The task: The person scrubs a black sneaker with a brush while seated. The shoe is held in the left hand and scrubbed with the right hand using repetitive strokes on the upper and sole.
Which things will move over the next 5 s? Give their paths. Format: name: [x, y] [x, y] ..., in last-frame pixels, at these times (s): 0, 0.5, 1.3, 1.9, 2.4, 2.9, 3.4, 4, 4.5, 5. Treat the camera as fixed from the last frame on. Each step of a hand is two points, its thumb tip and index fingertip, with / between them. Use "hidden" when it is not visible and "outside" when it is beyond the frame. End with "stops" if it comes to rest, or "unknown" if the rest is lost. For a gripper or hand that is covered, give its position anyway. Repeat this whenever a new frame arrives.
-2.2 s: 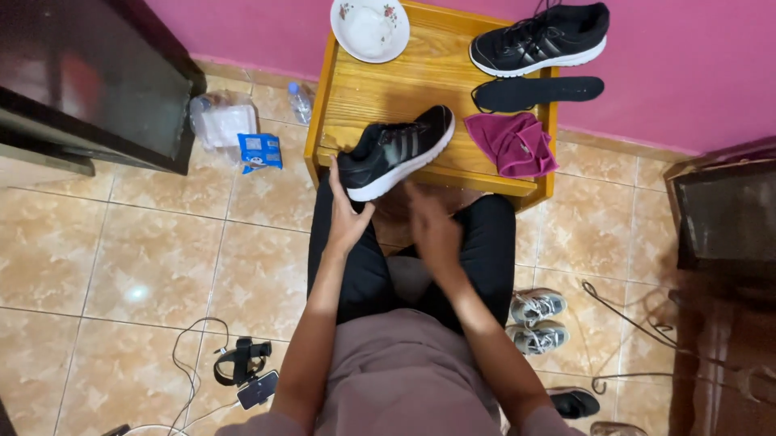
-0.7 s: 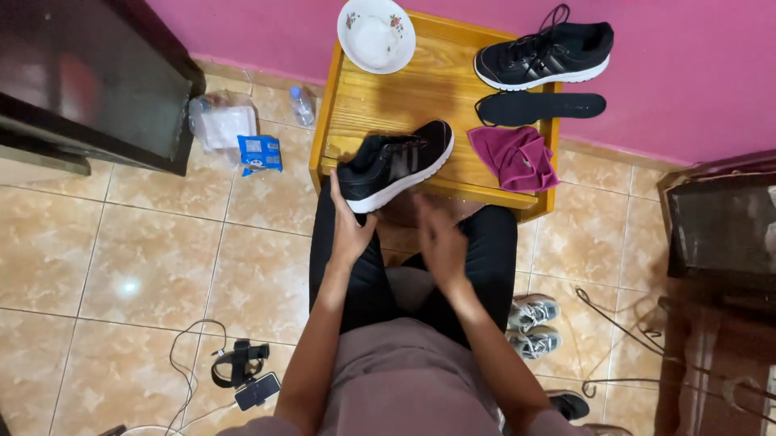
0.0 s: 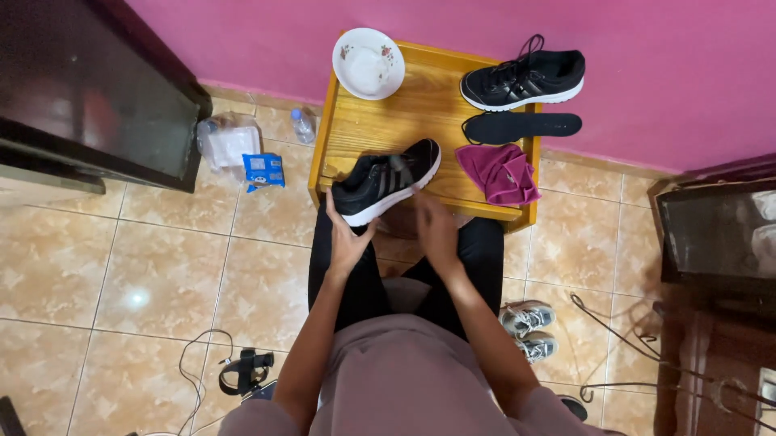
black sneaker with white sole: [386, 182] [394, 185] [398, 189] [394, 189] [389, 186] [393, 185] [394, 188] [398, 182] [420, 176] [426, 178]
small toothbrush-style brush: [410, 182] [423, 198] [452, 187] [455, 177] [459, 187] [439, 194] [422, 190] [400, 203] [432, 191] [445, 192]
left hand: [380, 219]/[325, 187] [383, 225]/[333, 184] [382, 229]/[342, 187] [381, 229]/[338, 187] [377, 225]/[329, 184] [384, 222]/[333, 182] [391, 223]/[337, 183] [405, 209]/[354, 158] [415, 207]/[402, 146] [423, 207]/[407, 148]
right hand: [416, 206]/[411, 193] [443, 225]/[431, 205] [461, 212]/[456, 194] [459, 200]/[456, 191] [467, 221]/[465, 203] [448, 227]/[442, 207] [431, 213]/[426, 194] [415, 231]/[406, 208] [443, 224]/[437, 205] [452, 224]/[451, 201]

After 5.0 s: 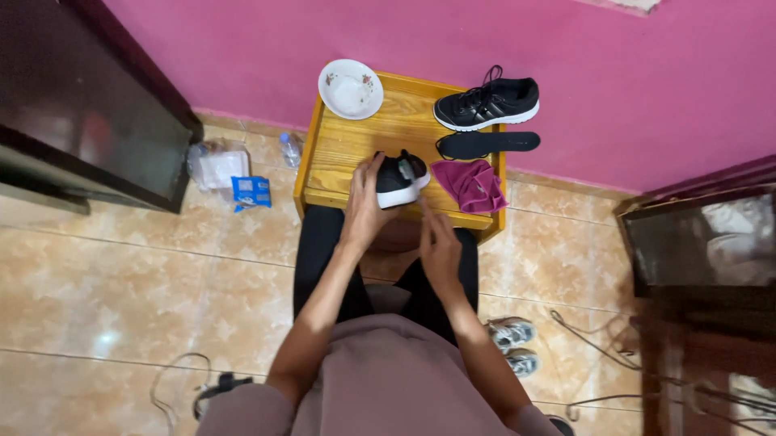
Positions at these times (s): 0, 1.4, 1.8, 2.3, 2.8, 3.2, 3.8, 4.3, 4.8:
black sneaker with white sole: [400, 179] [370, 190] [382, 197] stops
small toothbrush-style brush: [417, 189] [400, 209] [426, 198] [433, 189] [415, 202] [419, 206] [429, 210] [432, 195] [428, 184]
left hand: [398, 206]/[383, 151] [346, 230]/[312, 186] [348, 236]/[340, 197] [351, 234]/[346, 199] [350, 232]/[345, 198] [353, 232]/[349, 198] [353, 233]/[344, 200] [352, 233]/[343, 201] [354, 238]/[349, 204]
right hand: [425, 219]/[422, 197] [414, 235]/[408, 213] [433, 222]/[431, 208] [442, 214]/[441, 202] [427, 236]/[422, 220] [423, 237]/[426, 215] [433, 235]/[434, 218] [433, 218]/[433, 203] [433, 208]/[432, 193]

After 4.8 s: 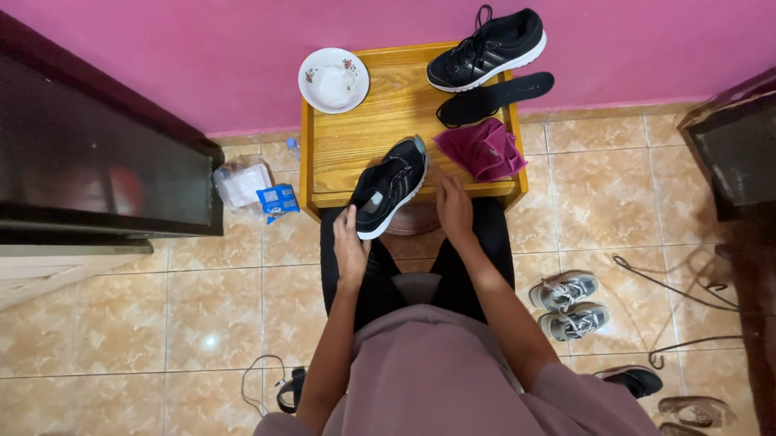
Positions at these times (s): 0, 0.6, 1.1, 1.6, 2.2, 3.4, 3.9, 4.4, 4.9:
black sneaker with white sole: [389, 187] [389, 184] [389, 184] [389, 185] [383, 183] [380, 173] [381, 173] [372, 175] [371, 175]
small toothbrush-style brush: [430, 161] [429, 152] [416, 175] [434, 170] [405, 177] [383, 188] [397, 185] [402, 187] [380, 201]
left hand: [367, 233]/[350, 204] [367, 229]/[354, 201] [368, 228]/[349, 200] [378, 229]/[352, 199] [389, 229]/[341, 199] [396, 205]/[360, 158] [399, 206]/[357, 160] [393, 199]/[339, 164] [386, 206]/[334, 165]
right hand: [441, 185]/[437, 169] [441, 173]/[436, 154] [426, 187]/[418, 176] [448, 194]/[445, 181] [418, 202]/[413, 182] [408, 220]/[394, 197] [417, 217]/[408, 194] [423, 217]/[412, 194] [401, 231]/[392, 211]

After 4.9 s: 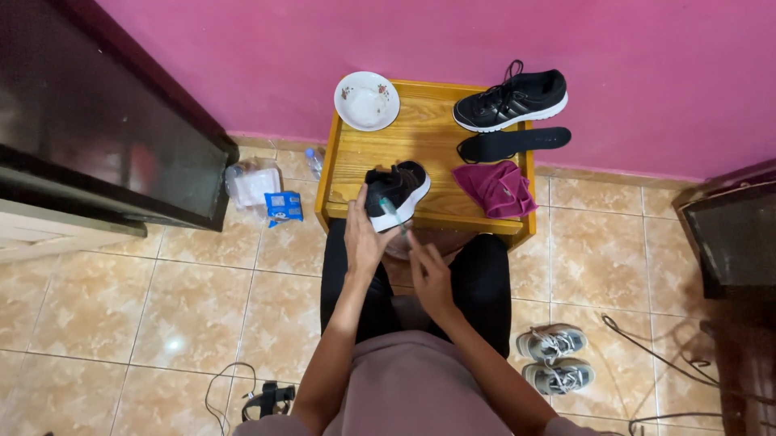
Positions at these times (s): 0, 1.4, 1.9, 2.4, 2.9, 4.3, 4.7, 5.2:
black sneaker with white sole: [395, 195] [385, 206] [397, 213] stops
small toothbrush-style brush: [399, 222] [432, 200] [437, 214] [429, 201] [434, 200] [449, 195] [412, 225] [427, 204]
left hand: [403, 228]/[362, 180] [381, 241]/[329, 206] [391, 252]/[358, 215] [393, 250]/[363, 215] [393, 251]/[362, 215] [392, 247]/[348, 209] [396, 236]/[341, 205] [398, 242]/[348, 209]
right hand: [414, 254]/[409, 232] [442, 229]/[440, 205] [448, 235]/[442, 223] [445, 224]/[435, 213] [445, 221]/[439, 213] [449, 212]/[452, 197] [416, 251]/[414, 233] [427, 222]/[425, 213]

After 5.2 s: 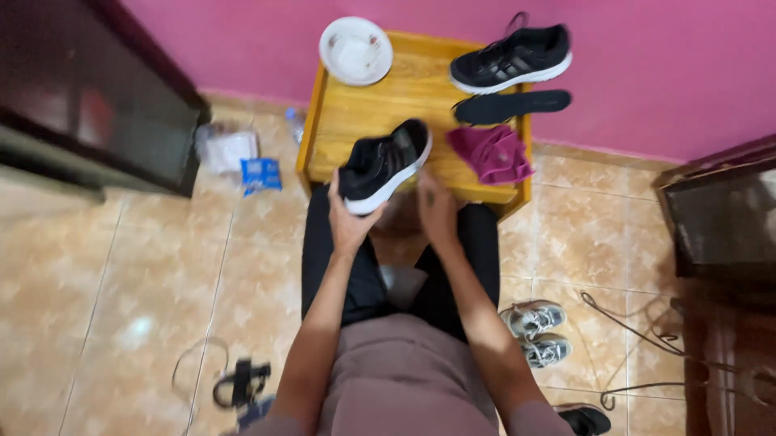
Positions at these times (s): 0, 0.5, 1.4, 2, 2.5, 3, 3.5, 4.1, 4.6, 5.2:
black sneaker with white sole: [384, 166] [373, 166] [399, 152] [396, 154] [373, 168] [365, 169] [372, 169] [372, 167] [367, 165] [364, 166]
small toothbrush-style brush: [417, 161] [400, 173] [402, 174] [423, 165] [417, 173] [394, 181] [388, 195] [367, 214] [381, 183] [377, 178]
left hand: [385, 203]/[330, 165] [379, 199]/[319, 168] [420, 181]/[383, 124] [418, 182]/[376, 125] [375, 207]/[322, 167] [374, 204]/[311, 172] [384, 211]/[342, 176] [372, 211]/[336, 182] [356, 200]/[311, 173] [359, 196]/[300, 169]
right hand: [417, 181]/[415, 172] [412, 203]/[407, 179] [416, 211]/[410, 187] [427, 200]/[428, 175] [426, 203]/[424, 180] [408, 213]/[403, 189] [411, 224]/[400, 202] [396, 234]/[379, 220] [403, 212]/[389, 193] [393, 209]/[384, 186]

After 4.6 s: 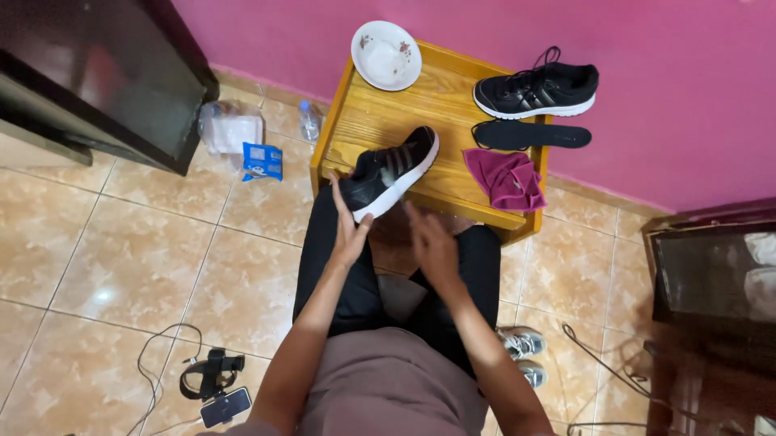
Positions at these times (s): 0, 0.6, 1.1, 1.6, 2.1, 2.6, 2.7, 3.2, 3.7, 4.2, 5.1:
black sneaker with white sole: [388, 173] [385, 174] [396, 181] [399, 185] [402, 187] stops
small toothbrush-style brush: [399, 194] [397, 188] [425, 187] [458, 172] [454, 174] [452, 181] [451, 171] [452, 163] [452, 163] [452, 170] [451, 202]
left hand: [372, 207]/[328, 172] [375, 203]/[320, 166] [386, 217]/[340, 167] [385, 221]/[344, 170] [387, 224]/[350, 176] [392, 229]/[361, 182] [393, 229]/[366, 182] [392, 227]/[369, 182] stops
right hand: [416, 227]/[406, 205] [407, 223]/[403, 197] [431, 223]/[427, 197] [464, 200]/[463, 180] [456, 202]/[458, 179] [453, 207]/[452, 190] [455, 197]/[455, 176] [460, 191]/[457, 169] [458, 190]/[458, 169] [451, 194]/[456, 175] [451, 227]/[457, 207]

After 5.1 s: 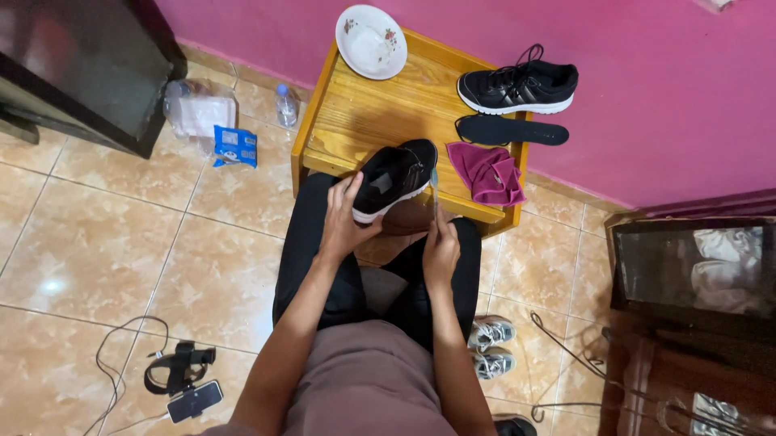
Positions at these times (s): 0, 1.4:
small toothbrush-style brush: [435, 196] [428, 174]
left hand: [381, 217]/[360, 170] [369, 202]/[325, 153]
right hand: [435, 221]/[442, 202] [430, 204]/[431, 186]

